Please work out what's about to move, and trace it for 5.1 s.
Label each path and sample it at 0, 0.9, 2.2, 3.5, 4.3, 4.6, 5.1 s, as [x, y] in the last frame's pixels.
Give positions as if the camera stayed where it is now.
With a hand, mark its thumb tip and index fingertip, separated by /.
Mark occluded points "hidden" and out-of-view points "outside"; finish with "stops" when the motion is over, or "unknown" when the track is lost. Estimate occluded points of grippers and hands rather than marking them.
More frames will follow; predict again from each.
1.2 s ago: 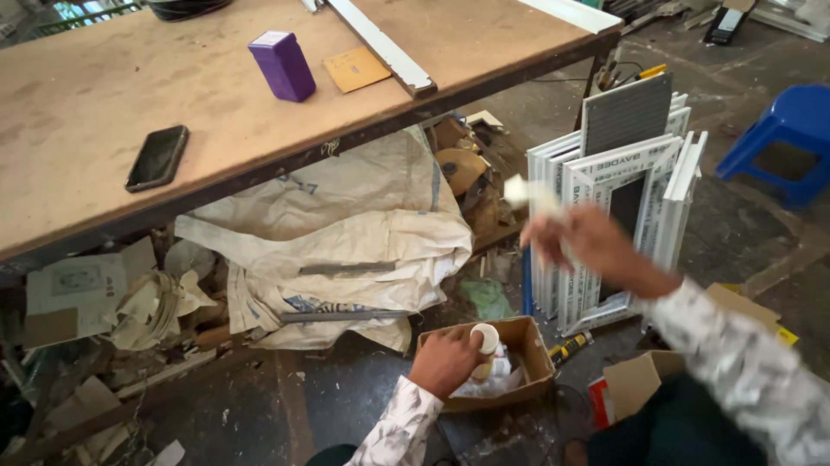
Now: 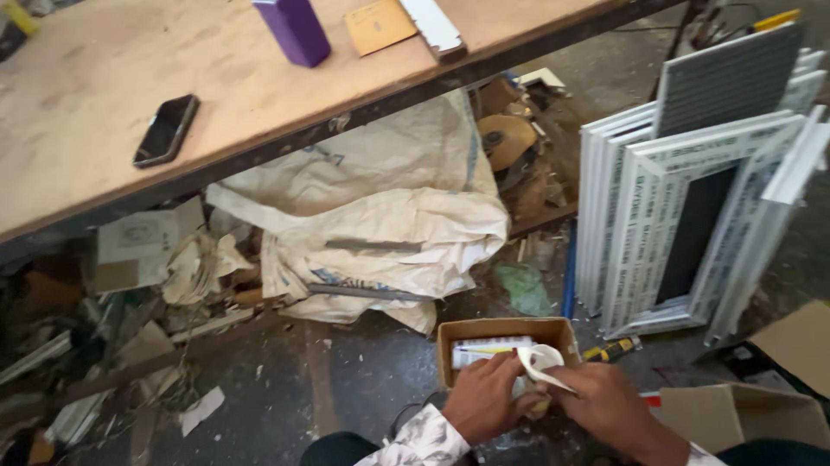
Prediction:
white sealant cartridge with yellow label: [536, 371] [493, 372] [458, 355] [455, 357] [460, 361] stops
thin white plastic spatula: [543, 374] [532, 391] [520, 407] stops
left hand: [539, 400]/[527, 362] [510, 385]/[509, 361] [508, 395]/[506, 374] [502, 391]/[504, 369] [500, 404]/[508, 374] [501, 405]/[507, 378] [505, 405]/[507, 385]
right hand: [550, 394]/[541, 376] [541, 406]/[539, 393] [532, 425]/[525, 400] [528, 428]/[533, 412] [530, 434]/[532, 419] [531, 432]/[540, 426] [524, 430]/[541, 427]

